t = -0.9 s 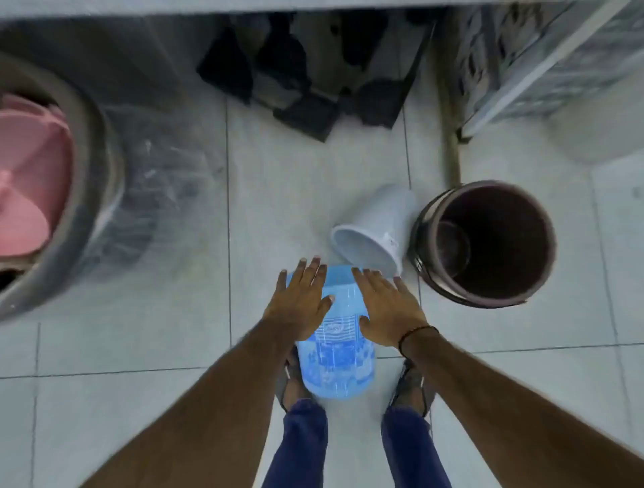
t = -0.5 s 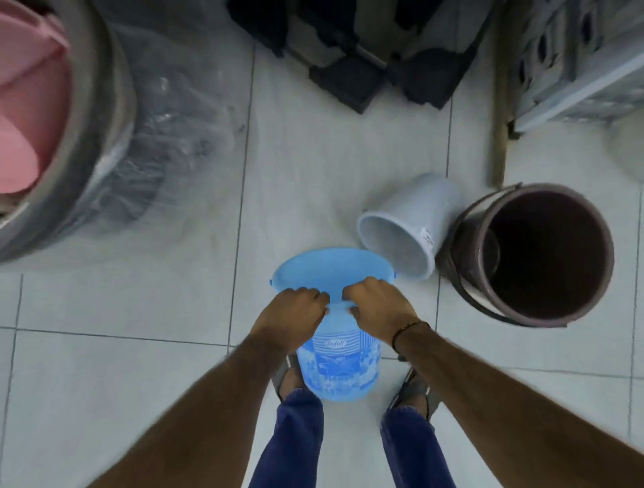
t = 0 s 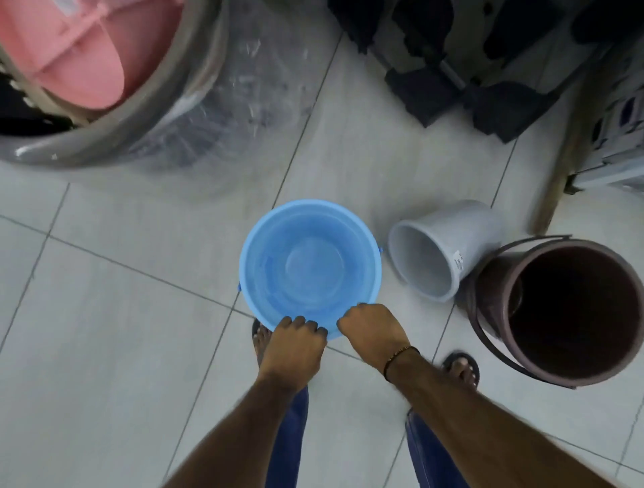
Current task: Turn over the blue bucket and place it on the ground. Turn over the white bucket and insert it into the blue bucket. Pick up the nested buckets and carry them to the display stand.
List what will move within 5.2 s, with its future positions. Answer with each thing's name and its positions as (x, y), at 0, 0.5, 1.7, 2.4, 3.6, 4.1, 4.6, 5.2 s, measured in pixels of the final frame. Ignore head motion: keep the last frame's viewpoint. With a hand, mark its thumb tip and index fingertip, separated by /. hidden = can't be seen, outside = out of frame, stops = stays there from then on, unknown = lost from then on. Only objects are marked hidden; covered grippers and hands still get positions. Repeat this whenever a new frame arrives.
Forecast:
blue plastic bucket: (311, 268) (302, 285) (302, 285) (302, 285) (305, 297) (328, 292) outside outside
small white bucket: (444, 249) (444, 249) (414, 225) (502, 183) (309, 302) (325, 298) outside (618, 338)
left hand: (309, 358)/(311, 357) (401, 339)/(385, 314) (415, 273)/(416, 262) (448, 260)/(453, 261) (278, 327)/(267, 328) (269, 308)/(249, 312) unknown
right hand: (364, 327)/(355, 333) (440, 281)/(418, 266) (455, 259)/(446, 261) (588, 274)/(559, 276) (349, 292)/(367, 281) (393, 311)/(404, 308) outside outside

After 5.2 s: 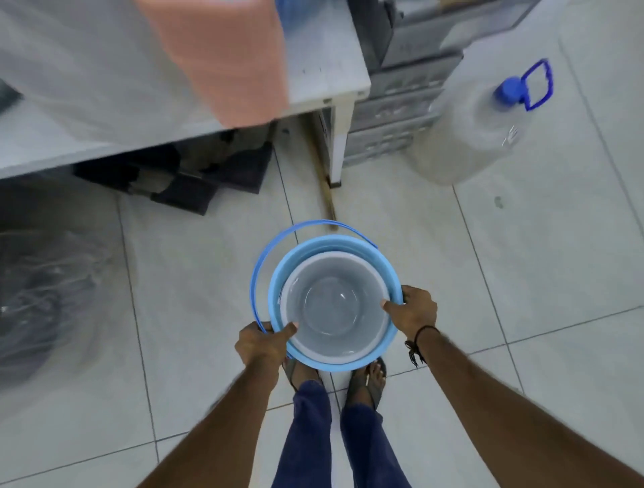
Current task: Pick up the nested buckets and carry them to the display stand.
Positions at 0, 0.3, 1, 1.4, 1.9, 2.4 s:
blue plastic bucket: (335, 303) (333, 300) (333, 300) (320, 322) hidden hidden
small white bucket: (335, 307) (332, 304) (332, 303) (320, 327) hidden hidden
dark brown bucket: (336, 299) (336, 299) (329, 305) (315, 331) hidden hidden
left hand: (297, 319)/(280, 329) (297, 309)/(274, 313) (301, 286)/(291, 284) (250, 310)/(242, 311) unknown
right hand: (385, 304)/(388, 303) (380, 303)/(382, 297) (375, 289)/(385, 289) (375, 288)/(386, 285) unknown

